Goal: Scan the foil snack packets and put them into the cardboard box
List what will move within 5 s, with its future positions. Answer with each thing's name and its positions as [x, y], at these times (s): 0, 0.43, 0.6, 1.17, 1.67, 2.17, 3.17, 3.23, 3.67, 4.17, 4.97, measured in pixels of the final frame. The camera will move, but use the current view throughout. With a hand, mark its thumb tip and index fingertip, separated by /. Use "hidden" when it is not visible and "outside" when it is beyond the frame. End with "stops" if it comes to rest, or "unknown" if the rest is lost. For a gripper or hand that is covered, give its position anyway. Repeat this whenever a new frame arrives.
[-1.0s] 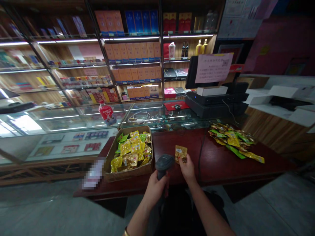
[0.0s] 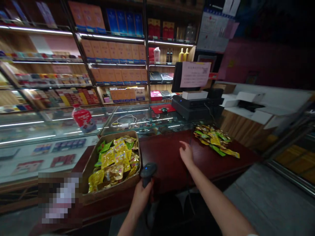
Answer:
handheld barcode scanner: [148, 172] [149, 171] [150, 172] [149, 174] [156, 172] [159, 169] [148, 171] [149, 170] [148, 171] [148, 171] [150, 174]
green foil snack packet: [218, 150] [213, 150] [200, 156] [171, 162] [171, 163] [170, 162] [165, 157] [157, 152] [121, 143] stops
yellow foil snack packet: [233, 153] [233, 153] [233, 153] [233, 153] [233, 153] [233, 153] [233, 153] [233, 153] [233, 153] [226, 157] [175, 155]
left hand: [156, 179]/[152, 184] [157, 179]/[153, 185] [157, 179]/[153, 187] [155, 180]/[153, 184] [162, 181]/[160, 184] [165, 180]/[162, 182] [154, 177]/[152, 183] [154, 176]/[152, 182] [154, 177]/[151, 184] [155, 176]/[153, 186] [157, 180]/[154, 185]
right hand: [181, 147]/[180, 141] [212, 155]/[214, 151] [201, 159]/[203, 157] [171, 161]/[175, 150] [168, 162]/[174, 151] [169, 165]/[168, 155] [165, 155]/[165, 150] [157, 150]/[157, 146] [165, 141]/[165, 136] [224, 159]/[220, 157] [175, 158]/[174, 151]

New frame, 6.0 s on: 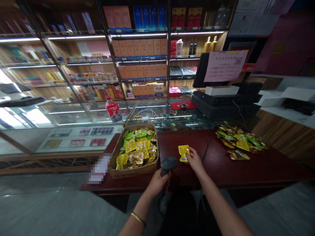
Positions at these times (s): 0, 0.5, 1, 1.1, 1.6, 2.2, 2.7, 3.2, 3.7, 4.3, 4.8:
yellow foil snack packet: [184, 153] [143, 131] hidden hidden hidden hidden hidden hidden hidden hidden hidden
gold foil snack packet: [239, 155] [239, 155] [238, 154] [228, 156] [214, 155] [184, 154] [185, 152] [169, 139] [139, 133] stops
green foil snack packet: hidden hidden hidden hidden hidden hidden hidden hidden hidden [220, 132] [217, 146]
yellow foil snack packet: hidden hidden hidden hidden [242, 143] [242, 143] [242, 143] [242, 143] [242, 143] [242, 143] [242, 154]
bunch of gold foil snack packets: hidden hidden hidden hidden hidden hidden hidden hidden hidden [225, 129] [223, 138]
left hand: [173, 173]/[170, 176] [171, 171]/[168, 174] [171, 170]/[168, 175] [172, 170]/[169, 176] [172, 171]/[169, 175] [169, 173]/[168, 175] [169, 172]/[168, 176] [169, 169]/[168, 173] stops

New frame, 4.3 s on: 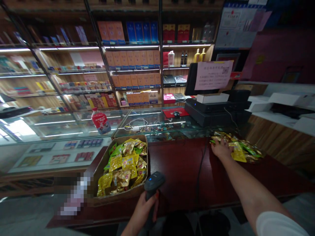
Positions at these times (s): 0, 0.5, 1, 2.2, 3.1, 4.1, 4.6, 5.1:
handheld barcode scanner: [154, 184] [154, 183] [154, 184] [153, 185] hidden [155, 192] [158, 195] [162, 200]
green foil snack packet: [215, 141] [213, 160] [213, 175] [218, 180] [223, 175] [178, 184] [174, 187] [175, 190]
yellow foil snack packet: [238, 153] [240, 167] [239, 177] stops
bunch of gold foil snack packets: [220, 138] [218, 150] [210, 159] stops
right hand: [213, 143]/[215, 139] [215, 162]/[212, 156] [214, 171]/[212, 162] [214, 171]/[210, 167] [223, 173]/[215, 165] [176, 182]/[185, 165] [177, 178]/[178, 171] unknown

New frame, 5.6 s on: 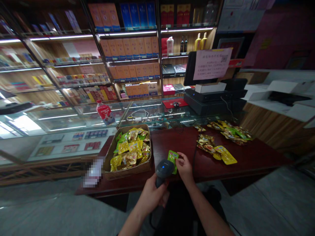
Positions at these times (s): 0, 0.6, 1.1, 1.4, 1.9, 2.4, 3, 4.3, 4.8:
handheld barcode scanner: [164, 170] [164, 169] [156, 168] [155, 167] [156, 167] [158, 168] [160, 171] [156, 165] [157, 165]
green foil snack packet: [173, 160] [173, 159] [165, 154] [110, 162] stops
yellow foil snack packet: [226, 155] [226, 155] [226, 155] [226, 155] [221, 151] [179, 155] [172, 157] hidden hidden
left hand: [170, 181]/[168, 182] [171, 177]/[168, 182] [163, 175]/[159, 178] [161, 172]/[159, 177] [161, 172]/[159, 178] [164, 177]/[161, 179] [167, 180]/[164, 183] [161, 172]/[159, 176] [162, 170]/[159, 176]
right hand: [175, 159]/[176, 153] [174, 161]/[180, 150] [174, 149]/[175, 144] [148, 140]/[147, 136] [223, 151]/[231, 148] [175, 155]/[176, 152] [170, 159]/[171, 155] [185, 143]/[184, 140] [218, 151]/[224, 147]

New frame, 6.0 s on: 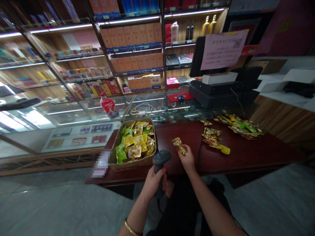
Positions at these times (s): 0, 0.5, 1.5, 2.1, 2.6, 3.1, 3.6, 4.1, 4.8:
yellow foil snack packet: [224, 149] [224, 149] [224, 149] [215, 147] [215, 152] [194, 145] [179, 148] stops
right hand: [179, 151]/[181, 146] [179, 151]/[182, 147] [181, 138]/[181, 134] [218, 149]/[224, 143] [216, 155]/[220, 154] [196, 145]/[196, 143] [178, 150]/[180, 146] stops

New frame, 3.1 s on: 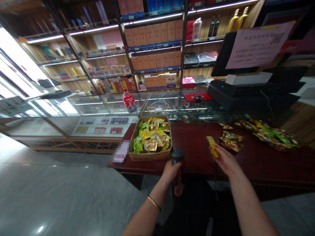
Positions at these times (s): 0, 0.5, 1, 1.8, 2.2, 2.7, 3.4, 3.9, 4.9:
yellow foil snack packet: [213, 146] [195, 147] [194, 147] [195, 146] [195, 146] [191, 140] [143, 128] stops
right hand: [215, 147]/[214, 145] [194, 149]/[195, 145] [193, 149]/[195, 145] [193, 149]/[194, 146] [194, 148]/[195, 145] [190, 139]/[191, 137] [188, 128]/[188, 125] [234, 145]/[243, 143] [228, 150]/[230, 148]

